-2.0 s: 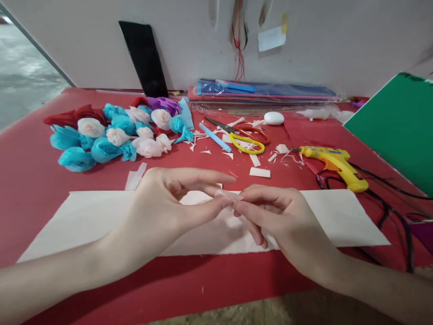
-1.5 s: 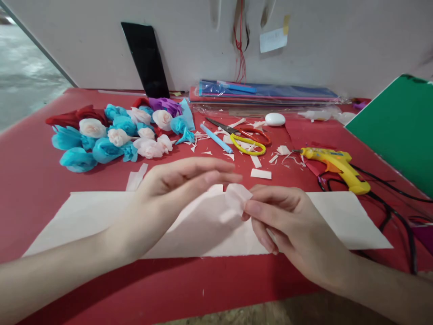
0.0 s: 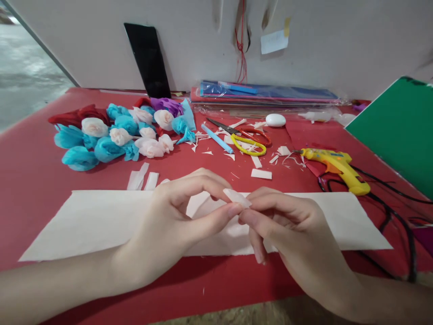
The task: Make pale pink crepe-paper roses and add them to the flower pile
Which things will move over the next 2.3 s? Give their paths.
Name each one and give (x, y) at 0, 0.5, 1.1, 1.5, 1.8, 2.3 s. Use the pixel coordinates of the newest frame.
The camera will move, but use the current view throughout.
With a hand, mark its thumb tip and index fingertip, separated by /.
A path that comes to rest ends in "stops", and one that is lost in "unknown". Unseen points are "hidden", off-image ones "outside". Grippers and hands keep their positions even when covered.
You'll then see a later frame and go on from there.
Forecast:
right hand: (236, 220)/(246, 230) (232, 214)/(242, 220) (236, 210)/(244, 216) (235, 212)/(247, 221) (237, 215)/(246, 225) (231, 221)/(239, 215)

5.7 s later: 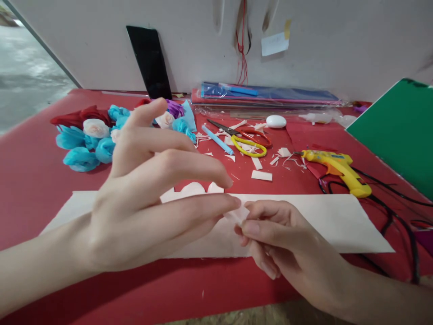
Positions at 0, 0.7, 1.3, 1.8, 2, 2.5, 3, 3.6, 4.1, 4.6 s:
left hand: (217, 190)/(234, 209) (216, 203)/(222, 207) (222, 197)/(230, 216) (218, 198)/(220, 212) (217, 206)/(221, 212) (215, 202)/(223, 205) (230, 217)/(240, 221) (229, 215)/(242, 223) (229, 215)/(242, 228) (228, 217)/(236, 227)
right hand: (238, 226)/(248, 242) (237, 227)/(248, 242) (237, 227)/(245, 242) (238, 226)/(247, 241) (238, 224)/(246, 241) (238, 221)/(245, 237) (236, 224)/(244, 238) (230, 235)/(243, 240) (227, 238)/(238, 242) (234, 225)/(238, 244)

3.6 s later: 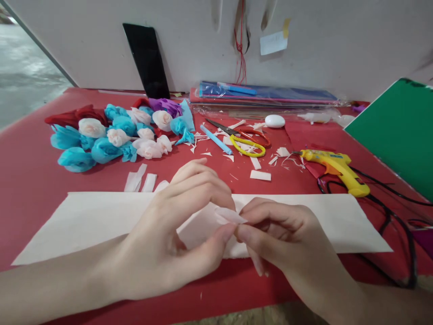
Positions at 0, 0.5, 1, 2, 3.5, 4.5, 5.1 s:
pale pink crepe-paper rose core: (230, 217) (229, 217) (229, 217) (229, 219) (227, 229) (235, 213) (235, 217)
left hand: (227, 216)/(240, 225) (228, 216)/(241, 229) (227, 218)/(235, 228) (229, 222)/(233, 232) (234, 233)/(225, 239) (228, 199)/(237, 217) (227, 205)/(238, 220)
right hand: (228, 236)/(241, 242) (226, 240)/(236, 244) (232, 227)/(236, 246) (236, 233)/(235, 244) (242, 237)/(231, 249) (244, 218)/(234, 229) (245, 221)/(232, 229)

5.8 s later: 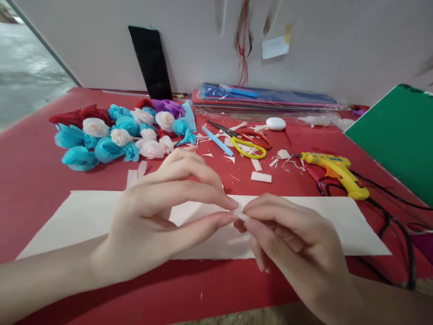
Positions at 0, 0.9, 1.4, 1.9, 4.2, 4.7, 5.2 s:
pale pink crepe-paper rose core: (241, 216) (238, 215) (236, 219) (236, 220) (246, 186) stops
left hand: (228, 208)/(233, 214) (223, 206)/(228, 215) (224, 206)/(224, 223) (224, 206)/(228, 224) (208, 193)/(212, 186) (213, 192)/(218, 203) (215, 188)/(221, 179)
right hand: (248, 222)/(242, 239) (249, 223)/(239, 236) (249, 227)/(240, 238) (247, 230)/(236, 238) (248, 191)/(244, 208) (251, 189)/(246, 203) (250, 189)/(247, 204)

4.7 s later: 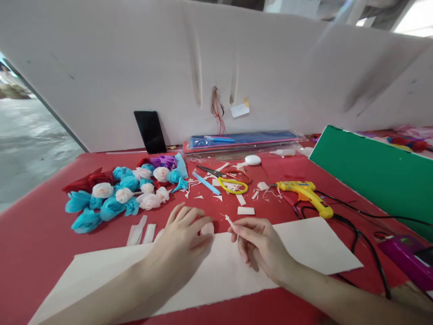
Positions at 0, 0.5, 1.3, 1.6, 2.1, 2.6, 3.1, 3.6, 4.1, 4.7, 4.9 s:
left hand: (204, 232)/(209, 242) (206, 228)/(211, 219) (204, 231)/(210, 222) (205, 232)/(212, 223) (206, 231)/(210, 228) (210, 227)/(207, 234) (208, 224)/(210, 230) (210, 225)/(209, 233) (208, 226)/(208, 235) stops

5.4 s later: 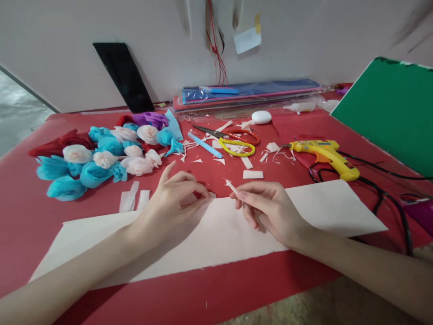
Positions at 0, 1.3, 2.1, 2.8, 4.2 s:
pale pink crepe-paper rose core: (231, 187) (231, 218) (231, 212) (237, 219) (224, 223)
pale pink crepe-paper petal: (210, 197) (211, 202) (210, 211) (220, 207) (205, 222)
left hand: (208, 195)/(207, 202) (212, 199)/(217, 211) (228, 219)/(251, 225) (225, 211)/(231, 218) (222, 224)/(227, 242)
right hand: (236, 193)/(234, 204) (236, 222)/(223, 226) (231, 220)/(231, 248) (249, 218)/(234, 228) (233, 228)/(236, 258)

